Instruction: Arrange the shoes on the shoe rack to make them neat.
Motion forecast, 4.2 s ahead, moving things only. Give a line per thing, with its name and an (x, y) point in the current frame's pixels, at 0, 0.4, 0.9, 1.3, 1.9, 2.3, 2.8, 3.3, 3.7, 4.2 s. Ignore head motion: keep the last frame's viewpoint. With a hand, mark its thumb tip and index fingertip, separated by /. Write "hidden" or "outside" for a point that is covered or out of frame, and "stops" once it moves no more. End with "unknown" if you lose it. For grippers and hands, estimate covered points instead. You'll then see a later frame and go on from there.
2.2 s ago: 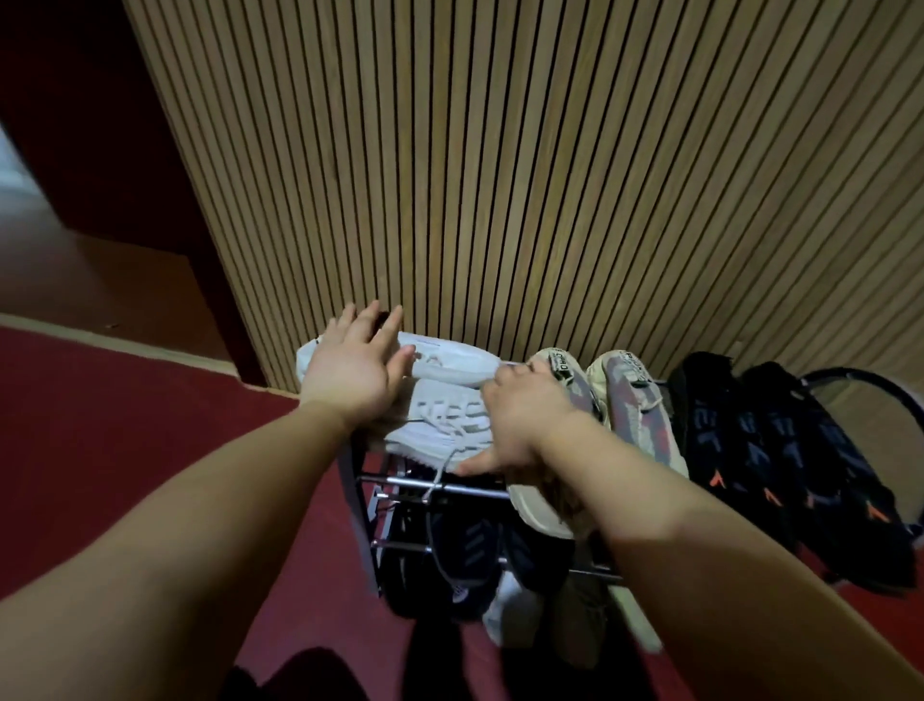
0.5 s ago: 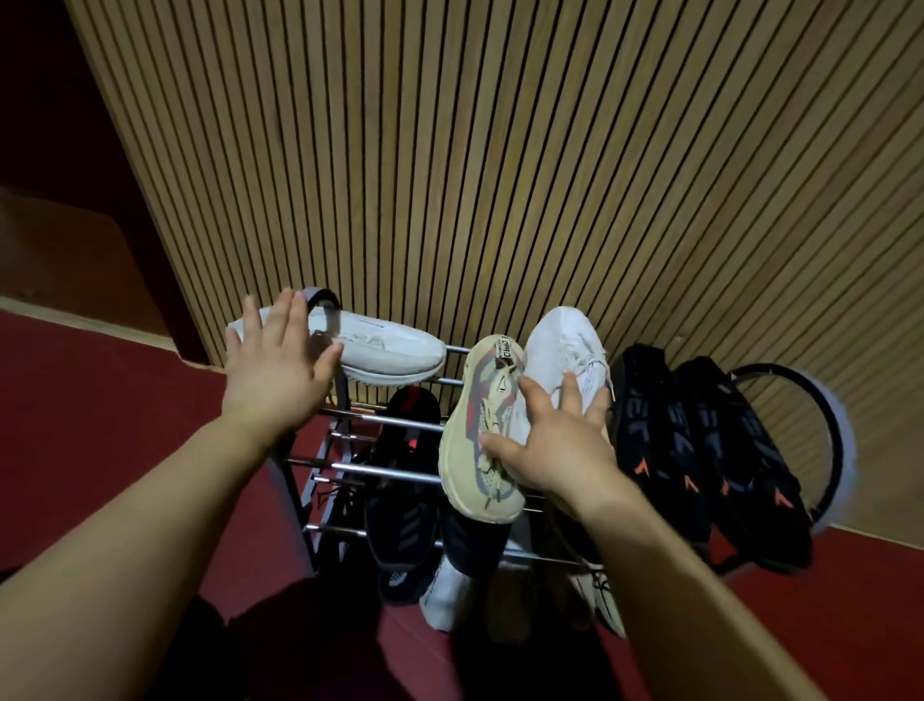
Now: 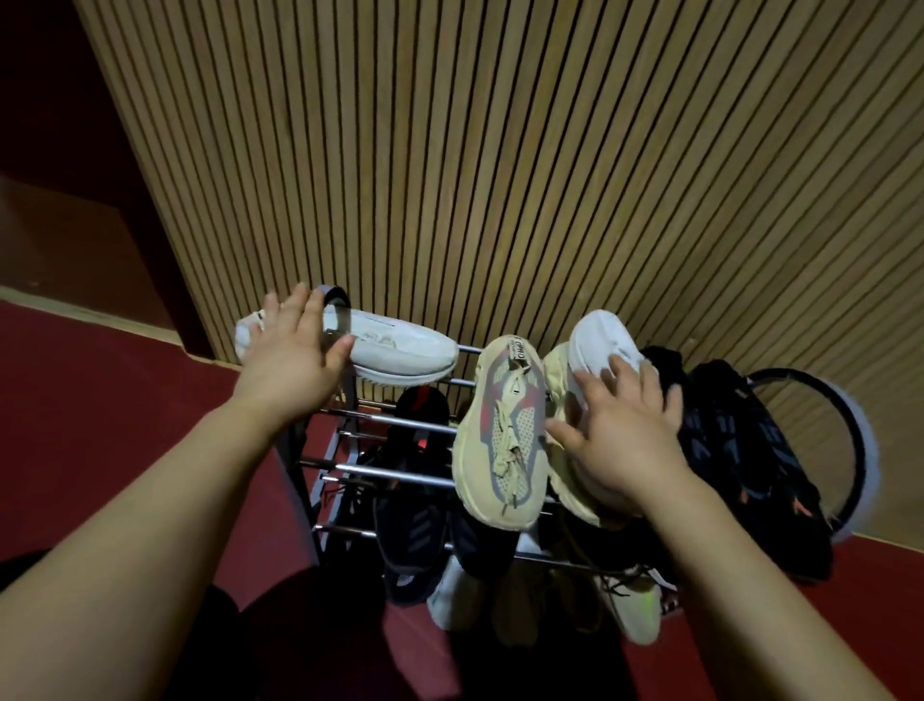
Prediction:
white sneaker: (609, 383) (598, 356) (598, 356) (598, 356) (598, 356) (598, 356) (626, 395) (621, 387) (494, 373) (437, 388)
white sneaker: (368, 347) (343, 336) (401, 351) (404, 361) (485, 377) (515, 393) (531, 385) (434, 366) (352, 373) (362, 386)
left hand: (348, 333)/(315, 283) (360, 351)/(316, 280) (360, 320)/(326, 276) (355, 309)/(326, 273) (360, 304)/(327, 277) (399, 310)/(372, 271) (578, 489)/(529, 385) (464, 452)/(439, 396) (368, 481)/(365, 428) (344, 560)/(315, 458)
right hand: (543, 416)/(573, 356) (361, 382)/(387, 301) (422, 397)/(422, 309) (395, 390)/(371, 297) (499, 432)/(428, 365) (520, 420)/(458, 397) (565, 467)/(608, 399) (591, 460)/(613, 405) (468, 437)/(493, 384) (381, 450)/(422, 394)

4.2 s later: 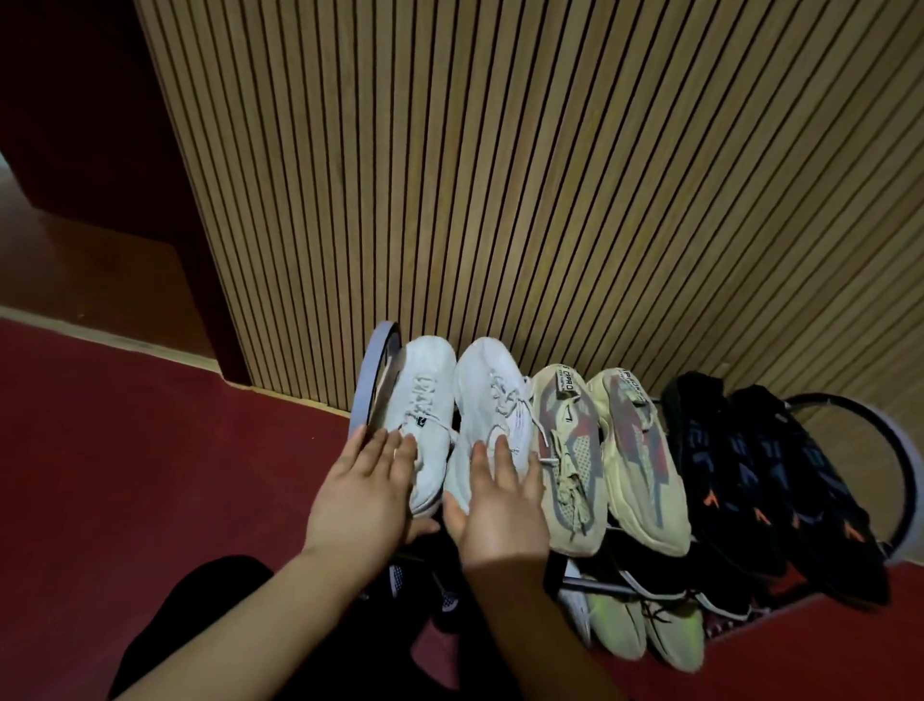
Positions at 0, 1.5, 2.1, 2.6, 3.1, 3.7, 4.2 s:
beige sneaker with pink and grey panels: (569, 457) (569, 457) (566, 433) (569, 444) (570, 438) stops
left hand: (411, 587)/(376, 487) (502, 427)/(507, 394) (497, 425)/(497, 392) stops
right hand: (445, 479)/(479, 425) (508, 526)/(545, 473) (533, 496)/(532, 462) (524, 525)/(539, 474) (554, 505)/(553, 458) (528, 486)/(558, 445) (533, 448)/(558, 423)

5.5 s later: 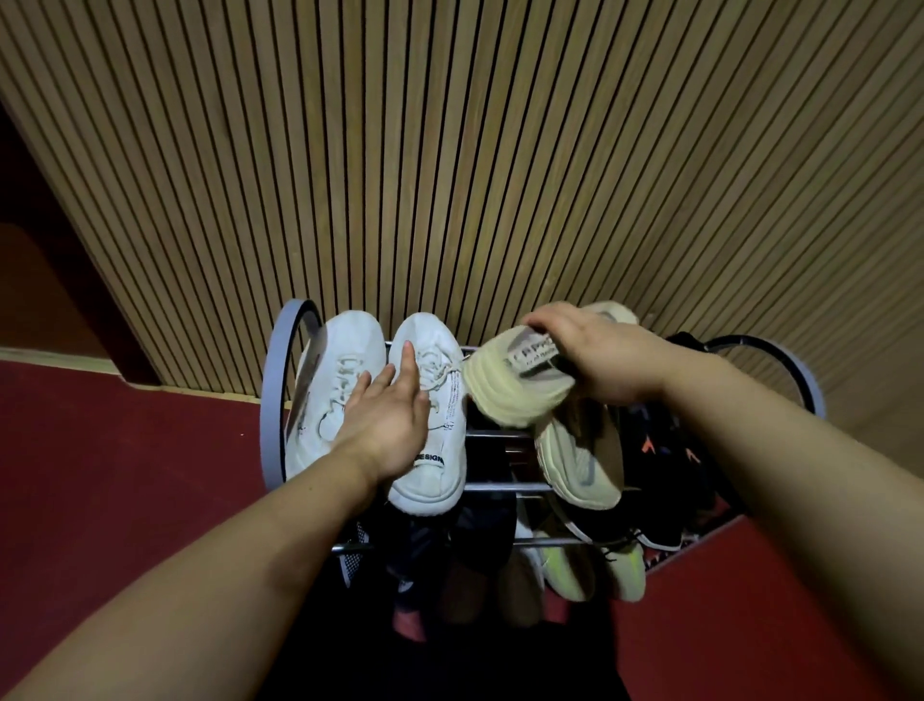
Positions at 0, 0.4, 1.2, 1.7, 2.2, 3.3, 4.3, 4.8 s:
beige sneaker with pink and grey panels: (531, 369) (509, 408) (549, 412) (548, 427) (537, 467) (526, 406) (522, 403) (519, 403)
beige sneaker with pink and grey panels: (580, 448) (576, 412) (646, 407) (634, 396) (579, 403) (603, 407) (604, 401) (596, 398)
left hand: (423, 386)/(405, 337) (521, 447)/(483, 348) (569, 498)/(542, 400) (537, 476)/(512, 371) (476, 439)/(500, 314) (586, 519)/(578, 412) (540, 494)/(522, 403) (554, 410)/(540, 374)
right hand: (552, 386)/(519, 315) (530, 438)/(575, 353) (634, 481)/(654, 403) (610, 433)/(664, 355) (576, 430)/(536, 321) (564, 481)/(596, 403) (556, 470)/(571, 405) (560, 485)/(561, 405)

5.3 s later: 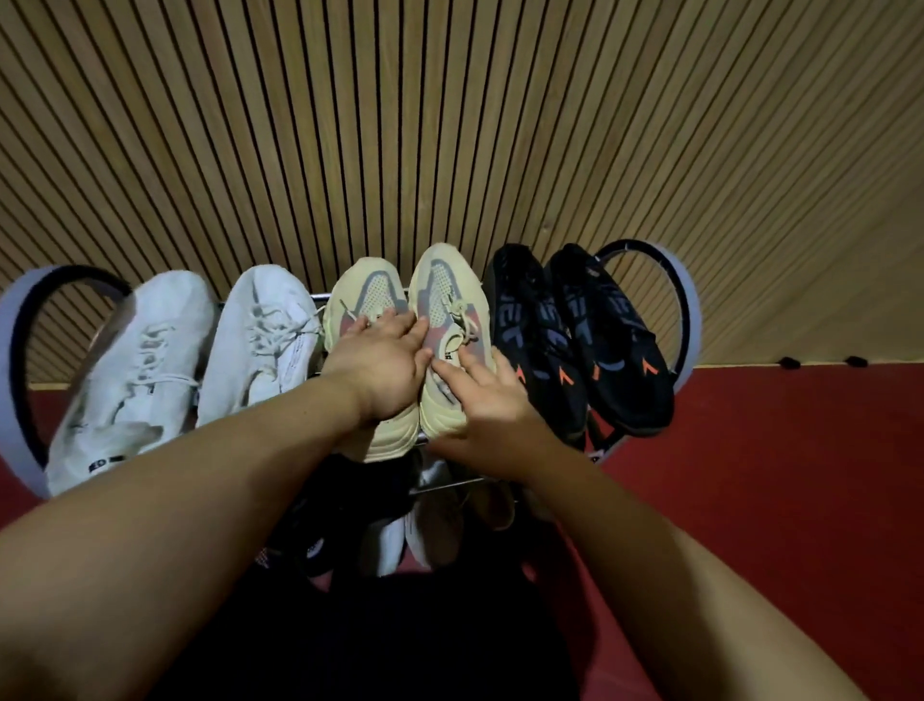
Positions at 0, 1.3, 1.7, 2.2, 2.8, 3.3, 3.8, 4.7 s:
beige sneaker with pink and grey panels: (449, 335) (478, 402) stops
black sneaker with orange marks: (537, 340) (559, 317) (501, 305) (424, 357) (441, 336) (422, 308) (416, 312) (381, 402)
black sneaker with orange marks: (611, 338) (611, 338) (611, 338) (611, 338) (611, 338) (583, 333) (571, 325) (292, 332)
left hand: (431, 342)/(426, 305) (448, 343)/(440, 311) (381, 352)/(363, 301) (361, 291)/(342, 238) (401, 400)/(387, 289) (474, 384)/(431, 267) (455, 389)/(445, 318) (271, 409)/(283, 258)
right hand: (423, 439)/(433, 349) (538, 364)/(557, 299) (473, 355)/(544, 325) (469, 437)/(470, 317) (480, 368)/(487, 269) (552, 426)/(571, 365) (518, 389)/(589, 339) (411, 364)/(325, 261)

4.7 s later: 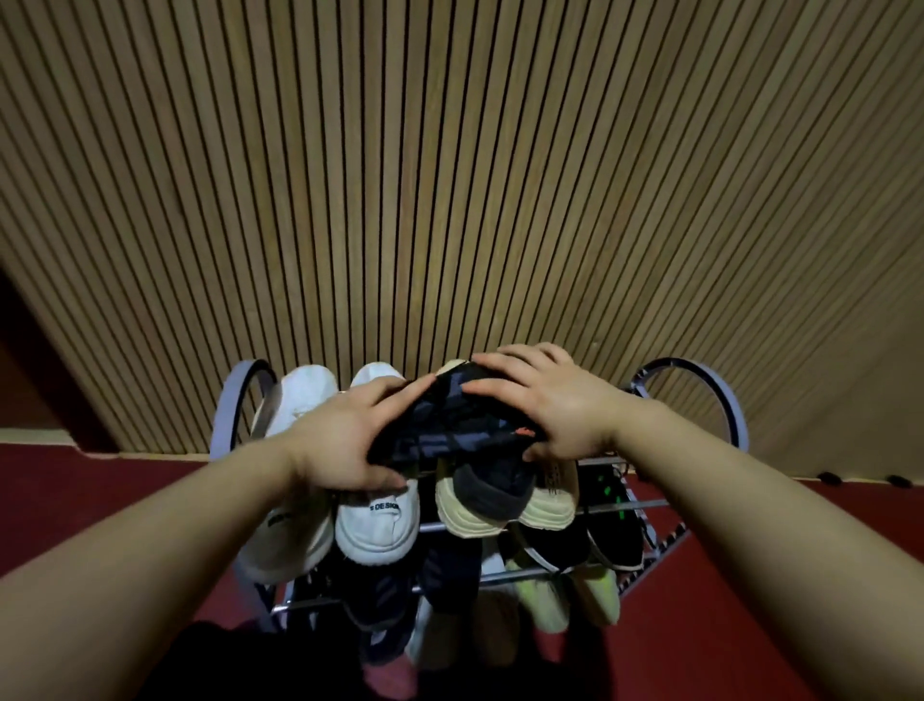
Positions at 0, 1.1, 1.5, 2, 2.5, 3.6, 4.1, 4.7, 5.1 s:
black sneaker with orange marks: (495, 480) (532, 416) (537, 424) (639, 440) (650, 435) (690, 443) (674, 446) stops
black sneaker with orange marks: (455, 419) (376, 405) (434, 393) (541, 417) (546, 420) (635, 453) (610, 440) (598, 433) (595, 425)
left hand: (414, 479)/(432, 364) (421, 463)/(375, 388) (458, 415)/(432, 376) (578, 463)/(564, 408) (579, 491)/(568, 423) (645, 554)/(640, 439) (573, 521)/(542, 436) (576, 512)/(544, 430) (573, 516)/(550, 435)
right hand: (518, 450)/(461, 367) (518, 438)/(517, 389) (511, 484)/(549, 407) (617, 508)/(640, 457) (642, 487)/(655, 443) (696, 510)/(662, 461) (595, 499)/(627, 442) (596, 490)/(606, 442) (586, 477)/(597, 426)

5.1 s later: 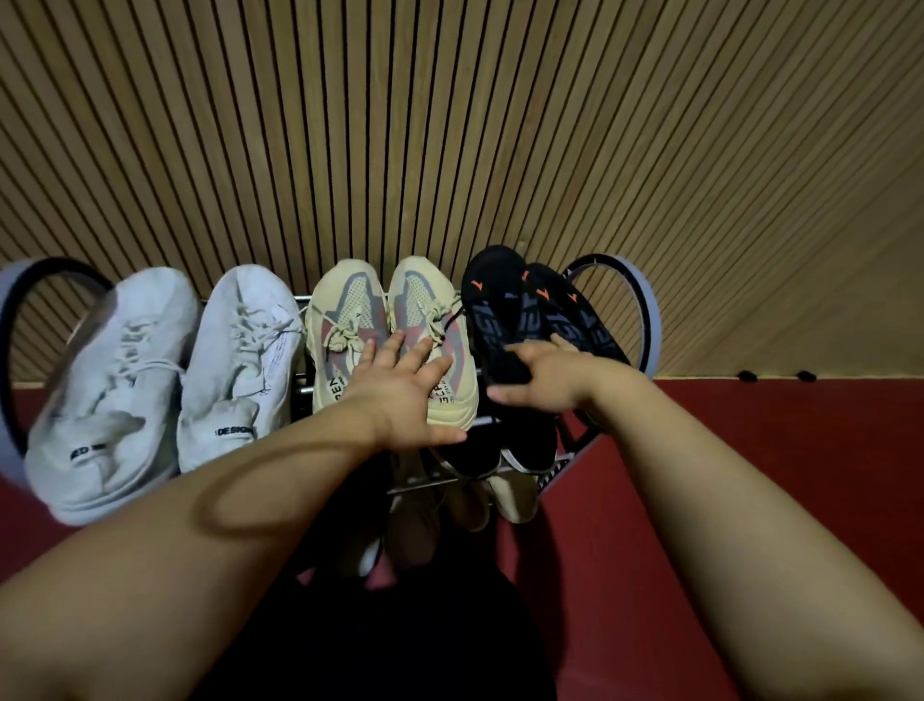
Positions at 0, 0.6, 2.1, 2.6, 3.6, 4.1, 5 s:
black sneaker with orange marks: (501, 330) (513, 350) stops
dark sneaker with red logo: (335, 488) (335, 488) (335, 488) (321, 474) (327, 480) (332, 483) (279, 634)
left hand: (469, 427)/(453, 343) (457, 421)/(434, 342) (281, 598)/(285, 501) (253, 564)/(248, 494) (258, 560)/(250, 493) (262, 556)/(258, 491) (262, 647)/(302, 532)
right hand: (486, 386)/(507, 332) (498, 382)/(505, 344) (405, 514)/(437, 466) (319, 499)/(379, 452) (331, 520)/(392, 452) (334, 519)/(397, 453) (350, 652)/(336, 550)

